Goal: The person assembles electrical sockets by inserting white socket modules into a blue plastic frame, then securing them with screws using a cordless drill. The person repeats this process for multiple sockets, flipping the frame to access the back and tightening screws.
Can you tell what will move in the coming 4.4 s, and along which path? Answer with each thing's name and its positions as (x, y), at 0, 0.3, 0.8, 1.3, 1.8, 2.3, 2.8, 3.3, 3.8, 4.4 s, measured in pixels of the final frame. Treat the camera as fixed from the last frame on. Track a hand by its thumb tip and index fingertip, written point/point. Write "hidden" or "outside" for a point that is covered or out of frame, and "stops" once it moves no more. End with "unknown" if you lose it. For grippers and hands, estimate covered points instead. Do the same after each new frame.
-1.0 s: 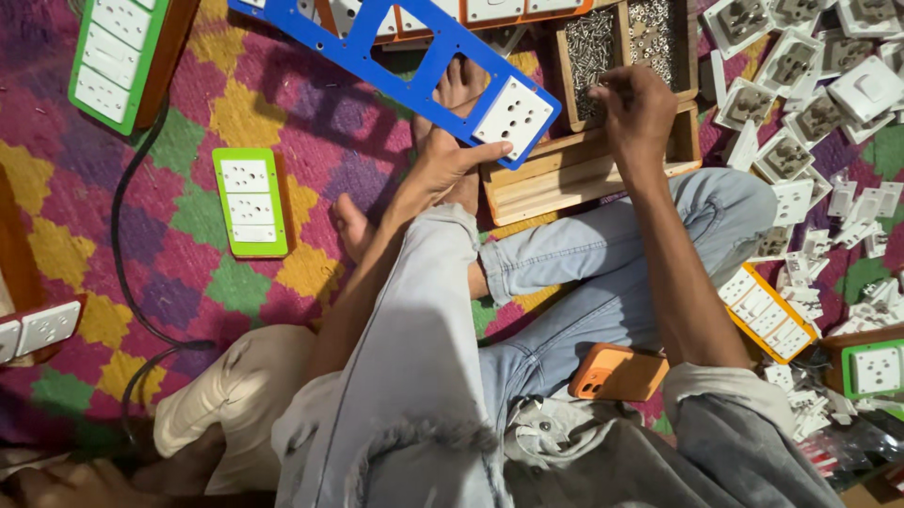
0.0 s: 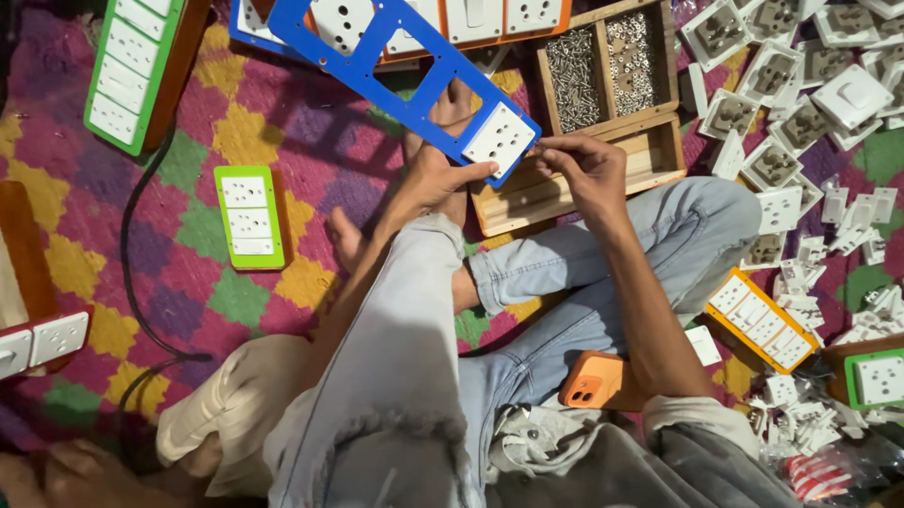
blue plastic frame with white socket module: (403, 72) (403, 66) (398, 76) (420, 61) (468, 114) (438, 53) (516, 138) (517, 144) (511, 143) (526, 155)
left hand: (492, 171)/(488, 122) (492, 174)/(488, 123) (487, 175)/(481, 129) (488, 211)/(478, 185) (523, 198)/(611, 78) (406, 62)/outside (480, 120)/(564, 20) (427, 95)/(572, 34) (397, 70)/(562, 26) (434, 48)/(581, 42)
right hand: (548, 147)/(543, 140) (537, 145)/(535, 137) (529, 145)/(529, 132) (602, 68)/(596, 56) (653, 51)/(631, 37) (619, 86)/(618, 63) (623, 74)/(619, 71) (629, 68)/(630, 58) (621, 82)/(628, 76) (684, 48)/(703, 46)

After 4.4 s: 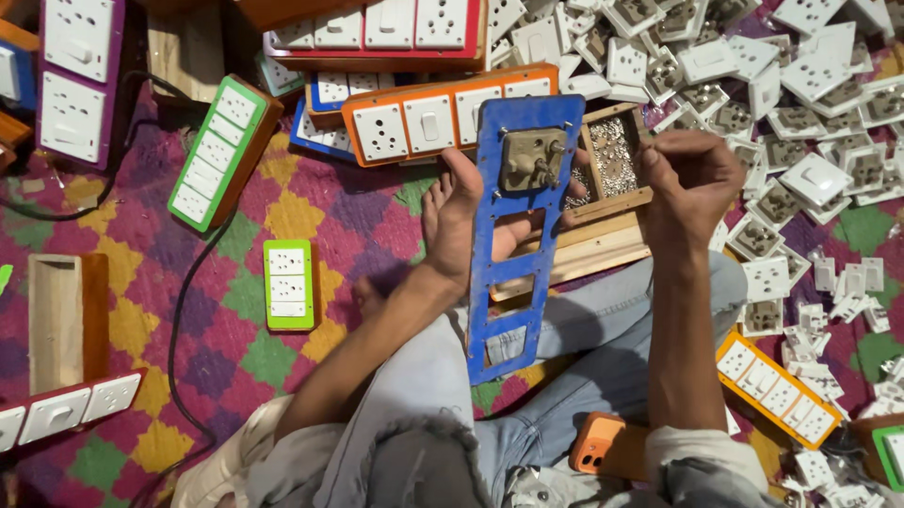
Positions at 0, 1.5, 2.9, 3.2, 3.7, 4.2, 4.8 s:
blue plastic frame with white socket module: (518, 231) (525, 237) (525, 238) (528, 239) stops
left hand: (445, 157)/(557, 149) (451, 157)/(549, 150) (458, 159)/(553, 152) (461, 157)/(560, 155) (489, 170)/(560, 169) (493, 170)/(565, 177) (486, 169)/(567, 176)
right hand: (649, 149)/(664, 147) (580, 179)/(586, 164) (592, 178)/(592, 138) (596, 183)/(600, 141) (599, 180)/(603, 149) (598, 179)/(605, 145) (594, 175)/(614, 150)

